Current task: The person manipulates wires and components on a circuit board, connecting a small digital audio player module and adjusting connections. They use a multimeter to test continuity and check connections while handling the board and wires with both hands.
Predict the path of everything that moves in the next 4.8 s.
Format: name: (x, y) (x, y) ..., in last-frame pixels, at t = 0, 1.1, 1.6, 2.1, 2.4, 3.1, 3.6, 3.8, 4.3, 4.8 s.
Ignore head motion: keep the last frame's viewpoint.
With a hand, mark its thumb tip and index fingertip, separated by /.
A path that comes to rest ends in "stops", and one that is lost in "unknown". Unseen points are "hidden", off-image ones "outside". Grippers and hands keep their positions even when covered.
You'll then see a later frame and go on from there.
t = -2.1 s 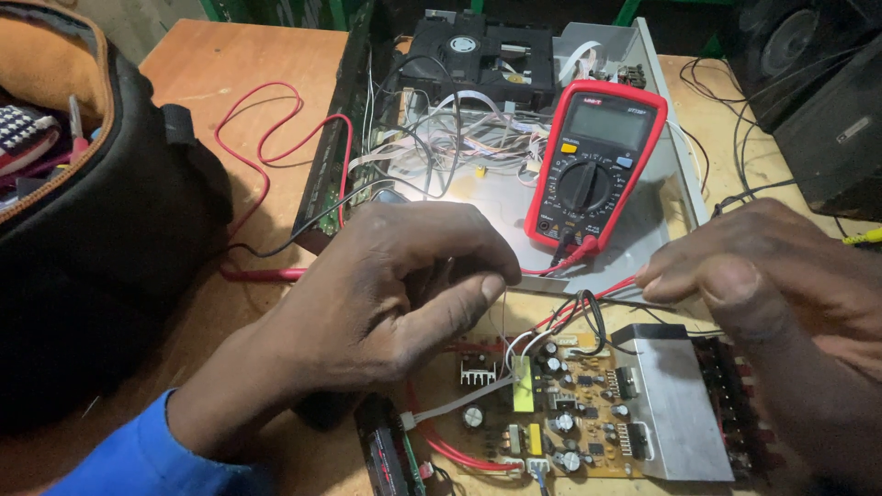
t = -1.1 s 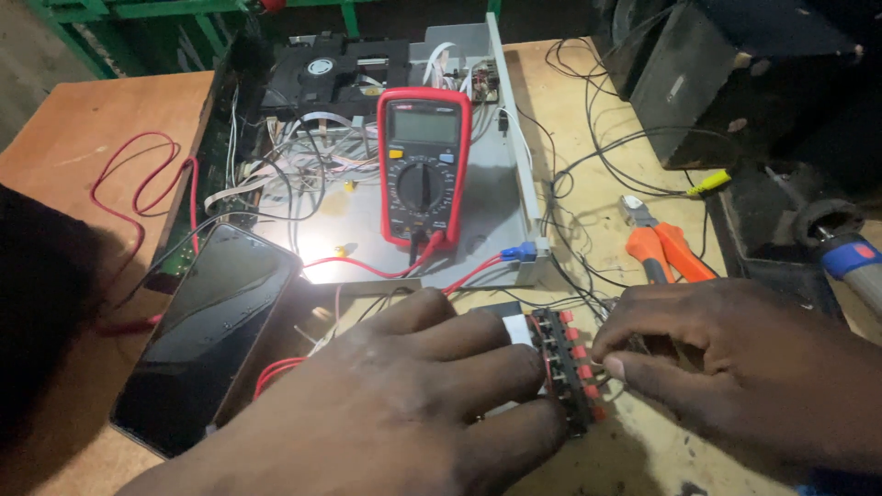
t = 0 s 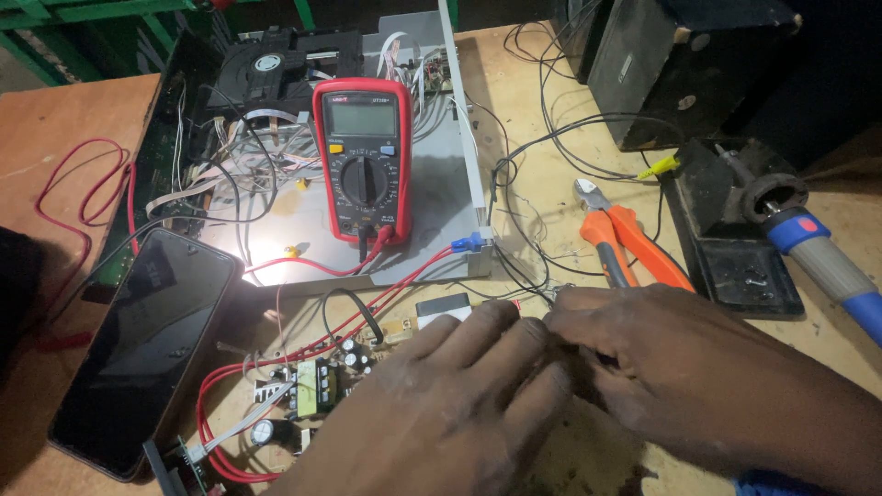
amplifier circuit board with heatsink: (400, 372) (392, 389) (393, 394) (391, 400) (392, 399) (390, 402) (392, 403) (393, 402) (381, 391) (388, 394)
left hand: (538, 409)/(546, 377) (532, 444)/(542, 387) (561, 481)/(550, 401) (525, 445)/(549, 415) (530, 448)/(547, 435) (539, 479)/(553, 437) (537, 482)/(538, 409) (535, 462)/(538, 420) outside/(515, 417) outside/(559, 393)
right hand: (572, 365)/(587, 385) (556, 386)/(582, 416) (556, 395)/(580, 416) (566, 419)/(577, 435) (580, 421)/(561, 442) (580, 420)/(599, 439) (568, 395)/(569, 420) (565, 398)/(577, 421) (580, 402)/(553, 419) (569, 396)/(550, 415)

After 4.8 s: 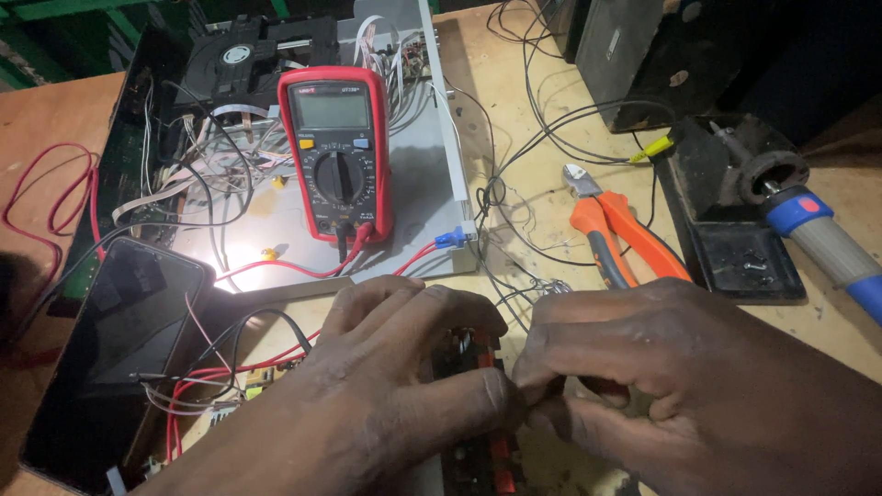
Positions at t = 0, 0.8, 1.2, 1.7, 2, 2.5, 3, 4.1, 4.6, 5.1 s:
left hand: outside/(544, 397) outside/(545, 401) outside/(554, 399) outside/(506, 464) (484, 483)/(493, 430) outside/(510, 406) outside/(494, 402) (472, 492)/(504, 397) outside/(519, 392) outside/(514, 397)
right hand: (556, 399)/(536, 420) (565, 400)/(530, 411) (552, 413)/(538, 417) (537, 411)/(559, 428) (545, 402)/(567, 417) (540, 399)/(549, 414) (535, 387)/(545, 401) (531, 387)/(532, 400) stops

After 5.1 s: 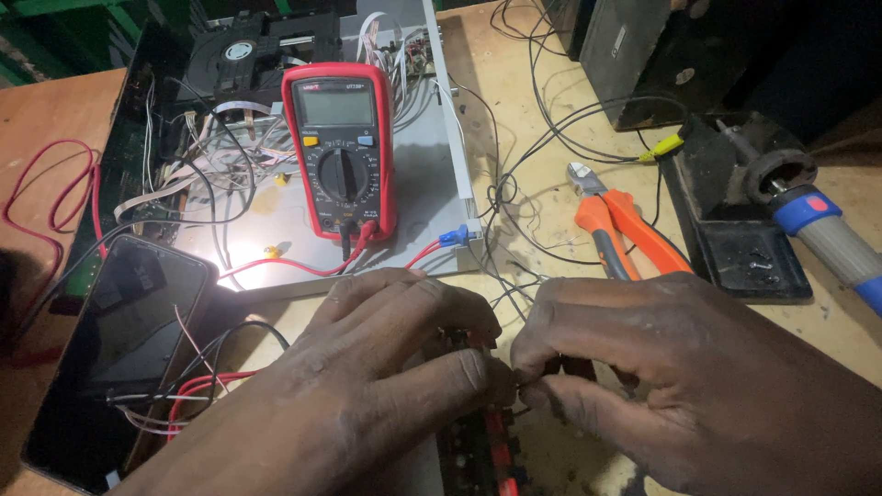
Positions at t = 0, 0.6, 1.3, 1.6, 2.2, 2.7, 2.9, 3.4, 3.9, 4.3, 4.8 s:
amplifier circuit board with heatsink: (365, 400) (366, 401) (368, 402) (367, 403) (362, 408) (353, 434) stops
long thin black speaker wire: (507, 285) (506, 286) (505, 286) (502, 286) (500, 286) (467, 277) (379, 188) stops
thin pink and white wire: (194, 342) (194, 342) (194, 342) (194, 342) (194, 342) (194, 342) (194, 342) (194, 342) (194, 342) (147, 410) (164, 395)
left hand: outside/(523, 396) outside/(538, 393) (491, 481)/(535, 394) outside/(532, 395) (481, 494)/(490, 387) outside/(484, 394) outside/(294, 366) outside/(12, 365) outside/(22, 381) outside/(67, 396) (42, 433)/(78, 400)
right hand: (543, 387)/(534, 399) (541, 386)/(527, 397) (556, 392)/(537, 406) (552, 394)/(532, 398) (547, 373)/(525, 376) (535, 359)/(522, 350) (490, 321)/(480, 307) (223, 304)/(222, 292) (288, 305)/(290, 299) (248, 459)/(234, 361) (242, 416)/(257, 359)

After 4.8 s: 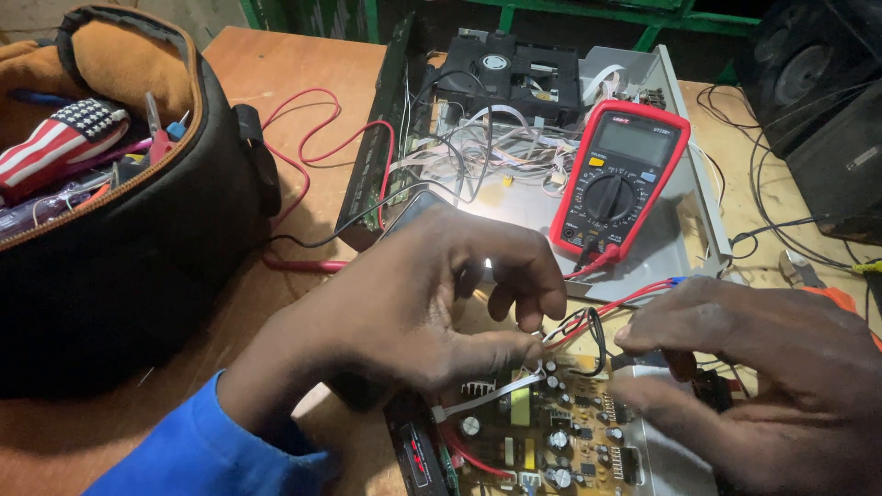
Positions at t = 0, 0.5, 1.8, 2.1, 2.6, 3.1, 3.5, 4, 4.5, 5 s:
thin pink and white wire: (543, 344) (548, 341) (528, 345) (517, 329) (520, 333) (515, 310) (509, 304) stops
short looped black wire: (595, 328) (595, 328) (599, 323) (594, 331) (597, 355) (594, 357) (595, 354) (591, 338) stops
left hand: (553, 346)/(542, 328) (556, 350)/(542, 346) (530, 309)/(554, 303) (516, 292)/(526, 273) (533, 316)/(532, 291) (501, 286)/(506, 253) (469, 283)/(499, 257) (441, 291)/(501, 266) (460, 282)/(499, 277) (486, 266)/(526, 247)
right hand: (614, 384)/(624, 340) (618, 382)/(626, 358) (588, 403)/(572, 360) (597, 407)/(585, 376) (594, 392)/(590, 352) (594, 394)/(590, 352) (595, 395)/(593, 348) (639, 354)/(620, 323) (594, 431)/(581, 329) (597, 400)/(593, 358)

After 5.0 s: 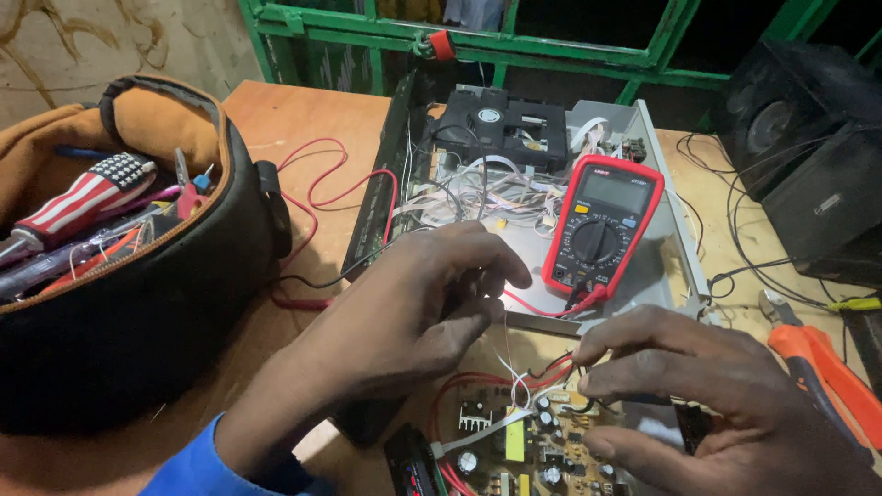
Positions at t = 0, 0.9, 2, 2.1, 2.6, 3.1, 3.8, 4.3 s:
short looped black wire: (582, 386) (580, 383) (582, 376) (583, 373) (581, 369) (578, 372) (599, 347) (593, 350)
left hand: (485, 310)/(521, 294) (568, 402)/(575, 383) (568, 381)/(592, 285) (569, 375)/(595, 286) (555, 356)/(589, 299) (555, 361)/(590, 303) (567, 344)/(589, 293) (569, 346)/(588, 305)
right hand: (590, 438)/(585, 398) (595, 423)/(579, 405) (592, 403)/(576, 357) (593, 404)/(580, 355) (605, 387)/(600, 374) (601, 373)/(604, 354) (602, 374)/(621, 358) (598, 372)/(607, 344)

